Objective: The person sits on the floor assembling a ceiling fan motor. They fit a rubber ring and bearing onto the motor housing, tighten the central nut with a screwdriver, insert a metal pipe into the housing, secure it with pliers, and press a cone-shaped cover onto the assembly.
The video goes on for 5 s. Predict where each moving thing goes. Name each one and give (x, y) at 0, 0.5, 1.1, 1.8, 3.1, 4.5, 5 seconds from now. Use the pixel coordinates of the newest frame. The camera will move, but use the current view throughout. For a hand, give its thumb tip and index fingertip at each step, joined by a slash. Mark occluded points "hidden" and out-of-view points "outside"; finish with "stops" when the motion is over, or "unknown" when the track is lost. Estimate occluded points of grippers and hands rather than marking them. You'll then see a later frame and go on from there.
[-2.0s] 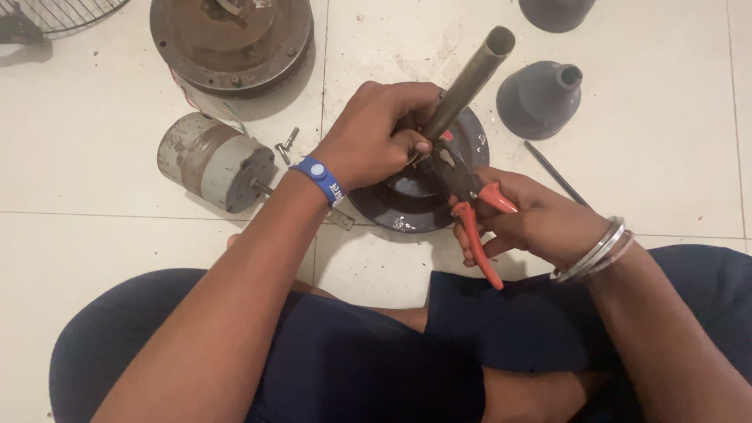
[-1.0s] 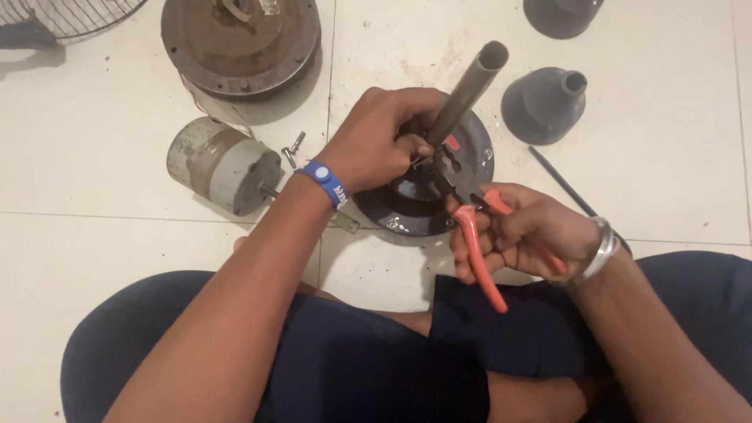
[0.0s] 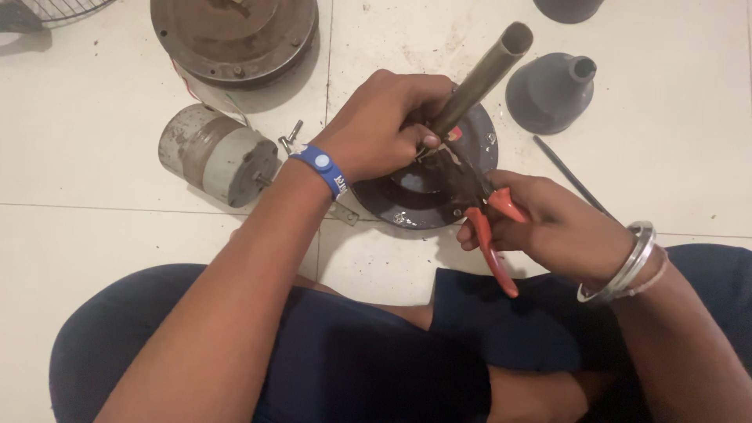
red-handled pliers: (482, 209) (480, 202) (487, 201) (494, 206) (522, 148) (521, 174) (522, 174)
left hand: (427, 135)/(443, 120) (429, 134)/(443, 117) (422, 131)/(422, 114) (420, 133)/(435, 118) (414, 144)/(433, 127) (425, 149)/(427, 128) (391, 123)/(401, 86)
right hand: (487, 238)/(461, 208) (491, 231)/(464, 207) (515, 233)/(473, 208) (523, 226)/(464, 198) (530, 181)/(534, 165) (504, 211)/(532, 149) (508, 208)/(533, 149)

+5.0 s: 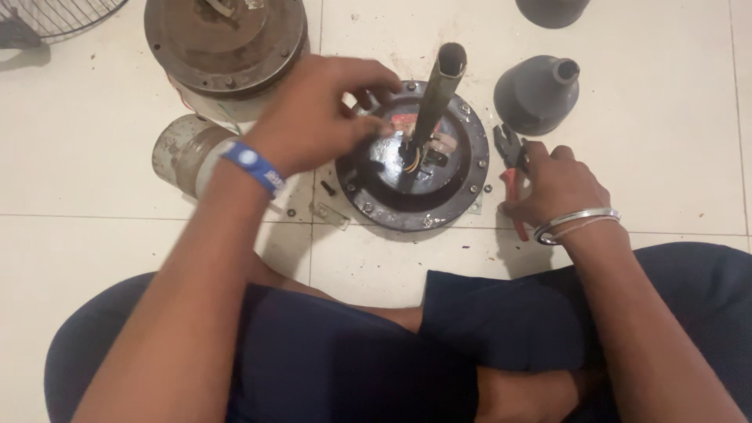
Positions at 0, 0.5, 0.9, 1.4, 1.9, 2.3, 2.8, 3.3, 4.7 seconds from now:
grey cone-shaped cover: (538, 94) (538, 94) (538, 94) (571, 68) (609, 49) (540, 51) (536, 42) (479, 73) (462, 102)
left hand: (385, 128)/(394, 91) (290, 94)/(280, 82) (382, 126)/(384, 83) (390, 124)/(386, 90) (419, 145)/(431, 114) (425, 132)/(441, 119) (439, 135)/(447, 112) (434, 136)/(431, 117) (475, 104)/(476, 17)
right hand: (505, 210)/(528, 151) (541, 150)/(557, 137) (524, 120)/(602, 32) (539, 94)/(631, 26) (733, 30)/(557, 3) (634, 75)/(577, 17) (588, 119)/outside (484, 155)/(570, 10) (446, 163)/(500, 42)

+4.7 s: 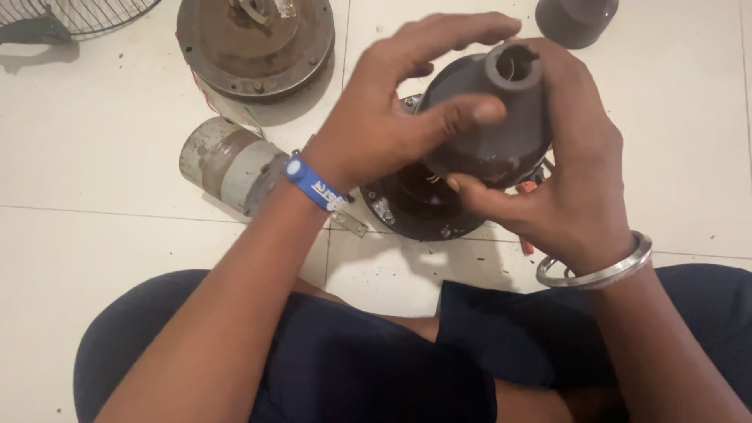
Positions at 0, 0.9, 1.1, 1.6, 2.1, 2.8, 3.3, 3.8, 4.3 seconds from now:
grey cone-shaped cover: (491, 118) (480, 109) (483, 107) (505, 101) (492, 123) (512, 122) (514, 127) (505, 132) (502, 129)
left hand: (493, 118)/(497, 35) (493, 118)/(489, 19) (498, 117)/(490, 18) (521, 119)/(514, 27) (472, 100)/(513, 52) (486, 136)/(506, 33) (492, 151)/(516, 65) (473, 145)/(500, 81) (487, 131)/(502, 69)
right hand: (458, 175)/(520, 60) (447, 172)/(516, 35) (452, 171)/(524, 34) (466, 169)/(559, 48) (454, 179)/(514, 67) (466, 176)/(520, 77) (472, 183)/(514, 91) (455, 185)/(502, 86) (457, 187)/(508, 78)

